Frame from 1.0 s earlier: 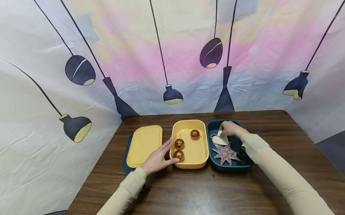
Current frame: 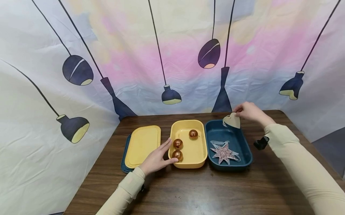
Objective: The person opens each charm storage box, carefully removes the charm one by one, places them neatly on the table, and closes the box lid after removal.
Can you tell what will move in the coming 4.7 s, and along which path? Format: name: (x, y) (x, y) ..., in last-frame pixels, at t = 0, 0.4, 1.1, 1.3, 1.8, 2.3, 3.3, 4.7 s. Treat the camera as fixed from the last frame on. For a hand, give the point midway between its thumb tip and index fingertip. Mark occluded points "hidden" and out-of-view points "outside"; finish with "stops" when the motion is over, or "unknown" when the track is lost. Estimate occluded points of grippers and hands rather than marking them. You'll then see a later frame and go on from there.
wooden heart charm: (232, 121) (248, 115) (257, 123) (256, 124) (254, 125) (253, 124) (254, 125) hidden
right hand: (231, 113) (247, 108) (255, 117) (255, 120) (253, 126) (252, 129) (251, 129) (225, 121)

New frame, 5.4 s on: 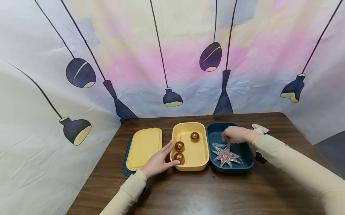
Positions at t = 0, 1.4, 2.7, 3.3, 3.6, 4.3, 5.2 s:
pink glitter star charm: (225, 156) (225, 157) (225, 157) (225, 157) (225, 157) (229, 147) (245, 134)
right hand: (222, 141) (227, 149) (228, 152) (228, 153) (228, 151) (236, 143) (256, 132)

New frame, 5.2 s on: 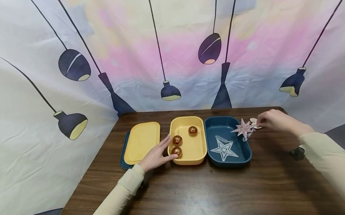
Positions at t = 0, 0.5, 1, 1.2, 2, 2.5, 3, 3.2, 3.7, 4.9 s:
pink glitter star charm: (244, 129) (252, 123) (259, 124) (261, 128) (258, 133) (255, 133) stops
right hand: (254, 127) (264, 124) (270, 128) (272, 132) (266, 143) (262, 143) (260, 138) (257, 131) (243, 119) (220, 131)

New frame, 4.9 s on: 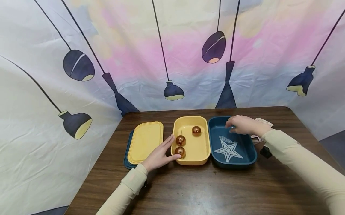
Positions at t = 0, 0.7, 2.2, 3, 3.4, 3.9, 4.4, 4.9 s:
white cutout star charm: (228, 150) (228, 150) (228, 152) (225, 151) (226, 151) (228, 149) (228, 143) (231, 135)
right hand: (224, 132) (221, 139) (220, 145) (222, 143) (224, 143) (228, 141) (230, 138) (234, 130)

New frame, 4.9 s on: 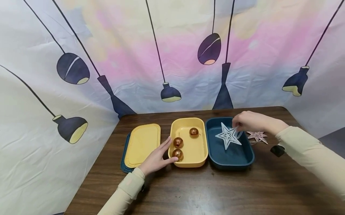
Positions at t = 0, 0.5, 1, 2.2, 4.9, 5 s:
white cutout star charm: (228, 136) (238, 123) (256, 117) (281, 128) hidden (274, 132)
right hand: (231, 131) (245, 120) (270, 118) (293, 130) unknown

